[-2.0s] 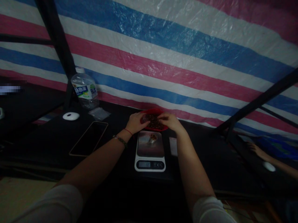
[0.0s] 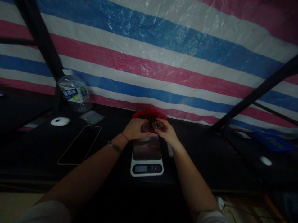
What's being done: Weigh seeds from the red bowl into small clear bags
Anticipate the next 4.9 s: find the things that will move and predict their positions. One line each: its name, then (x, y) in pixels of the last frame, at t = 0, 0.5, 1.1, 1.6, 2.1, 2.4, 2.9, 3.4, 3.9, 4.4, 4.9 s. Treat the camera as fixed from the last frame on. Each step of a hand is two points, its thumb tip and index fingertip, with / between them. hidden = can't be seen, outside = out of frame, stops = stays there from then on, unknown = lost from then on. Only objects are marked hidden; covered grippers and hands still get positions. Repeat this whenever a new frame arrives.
small clear measuring cup: (157, 126) (151, 128) (154, 128) (149, 138) stops
small clear plastic bag: (146, 126) (148, 130) (138, 120) (125, 115) (131, 118) stops
left hand: (151, 134)/(149, 125) (153, 136)/(153, 127) (144, 122)/(142, 115) (132, 112)/(128, 110) (133, 120)/(133, 117) stops
right hand: (155, 130)/(156, 120) (152, 131)/(151, 123) (154, 133)/(152, 122) (154, 128)/(151, 122) (141, 127)/(138, 119) (143, 125)/(139, 121) (144, 123)/(142, 116) (145, 125)/(142, 121) (146, 122)/(144, 118) (147, 125)/(143, 122) (148, 122)/(144, 121)

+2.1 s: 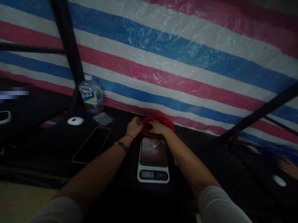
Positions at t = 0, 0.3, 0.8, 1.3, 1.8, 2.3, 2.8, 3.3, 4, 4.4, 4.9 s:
right hand: (148, 132)/(145, 124) (150, 130)/(146, 125) (151, 128)/(149, 121) (152, 130)/(148, 126) (153, 127)/(152, 123) (154, 131)/(150, 127) (155, 128)/(151, 126) (151, 133)/(149, 125) (153, 129)/(149, 128) (156, 129)/(152, 128) (159, 138)/(154, 140)

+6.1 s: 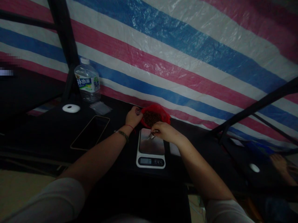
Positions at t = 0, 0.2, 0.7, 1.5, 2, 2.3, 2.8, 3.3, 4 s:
right hand: (155, 134)/(152, 135) (155, 132)/(152, 132) (160, 126)/(154, 126) (157, 130)/(153, 126) (158, 129)/(155, 126) (157, 127)/(154, 125) (157, 123)/(154, 121) (154, 124)/(151, 122) (157, 122)/(154, 121)

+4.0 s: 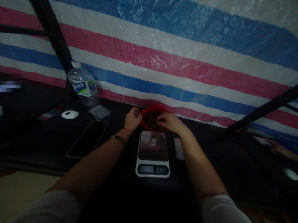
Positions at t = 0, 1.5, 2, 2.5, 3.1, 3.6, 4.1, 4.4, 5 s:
right hand: (159, 123)/(156, 122) (156, 139)/(152, 137) (155, 136)/(151, 128) (149, 125)/(145, 118) (153, 123)/(151, 118) (155, 122)/(151, 122) stops

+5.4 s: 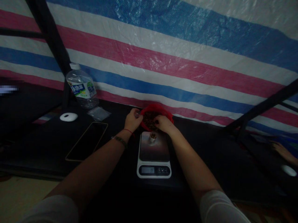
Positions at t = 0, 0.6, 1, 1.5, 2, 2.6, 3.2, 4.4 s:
right hand: (156, 124)/(153, 122) (156, 125)/(151, 124) (154, 136)/(151, 137) (156, 133)/(149, 136) (157, 135)/(153, 137) (158, 136)/(154, 137) (156, 139)/(151, 137) (168, 127)/(163, 128)

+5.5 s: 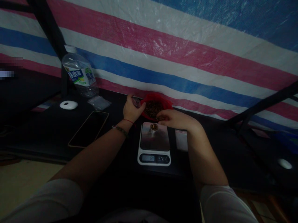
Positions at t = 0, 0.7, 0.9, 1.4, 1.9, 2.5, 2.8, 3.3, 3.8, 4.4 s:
small clear measuring cup: (154, 128) (160, 111) (160, 107) (160, 111) (151, 128) stops
right hand: (159, 123)/(156, 118) (159, 115)/(159, 110) (158, 112)/(159, 108) (158, 113)/(159, 108) (155, 134)/(150, 126) (157, 125)/(154, 125) (156, 127)/(152, 123) (160, 110)/(156, 104) (153, 122)/(149, 115) (159, 110)/(156, 112)

